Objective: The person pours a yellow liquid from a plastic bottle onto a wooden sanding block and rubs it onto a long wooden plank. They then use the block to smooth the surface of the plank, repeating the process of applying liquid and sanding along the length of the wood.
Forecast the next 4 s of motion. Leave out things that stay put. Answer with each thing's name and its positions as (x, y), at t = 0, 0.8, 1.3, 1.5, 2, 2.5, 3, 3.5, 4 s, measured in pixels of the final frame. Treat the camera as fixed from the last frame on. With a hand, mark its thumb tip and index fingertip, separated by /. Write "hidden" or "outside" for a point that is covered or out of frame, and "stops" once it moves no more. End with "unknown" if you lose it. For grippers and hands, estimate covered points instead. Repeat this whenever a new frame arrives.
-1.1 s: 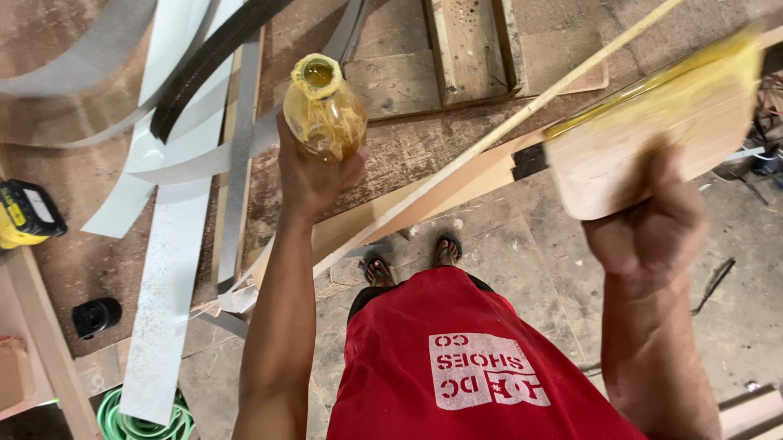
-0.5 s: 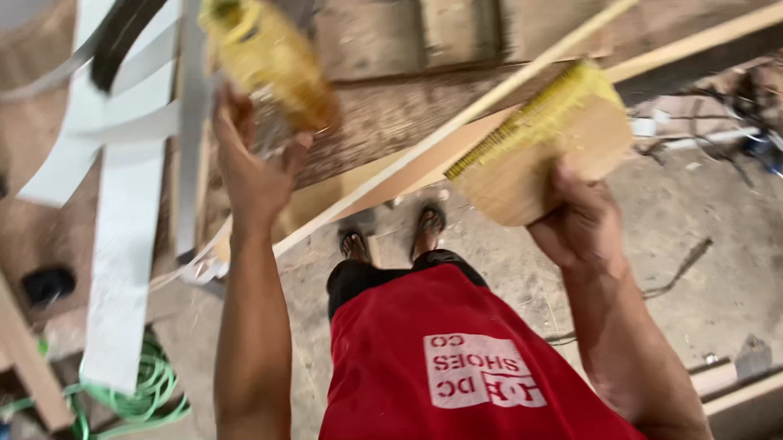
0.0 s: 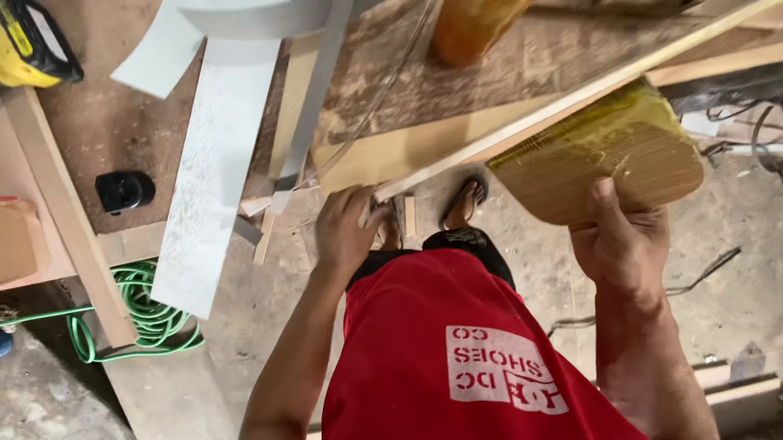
flat wooden sanding block: (597, 156) (432, 182) (429, 177) (434, 185) (432, 171) (500, 149) (495, 149) (556, 131) (567, 127)
left hand: (385, 211)/(373, 191) (387, 176)/(390, 158) (381, 173)/(388, 159) (382, 173)/(387, 160) (381, 172)/(386, 160) (390, 174)/(386, 162) stops
right hand: (600, 186)/(622, 138) (425, 206)/(410, 186) (421, 198)/(410, 179) (426, 207)/(414, 189) (428, 192)/(414, 179) (511, 175)/(476, 155) (501, 166)/(477, 155) (560, 155)/(535, 136) (567, 147)/(544, 133)

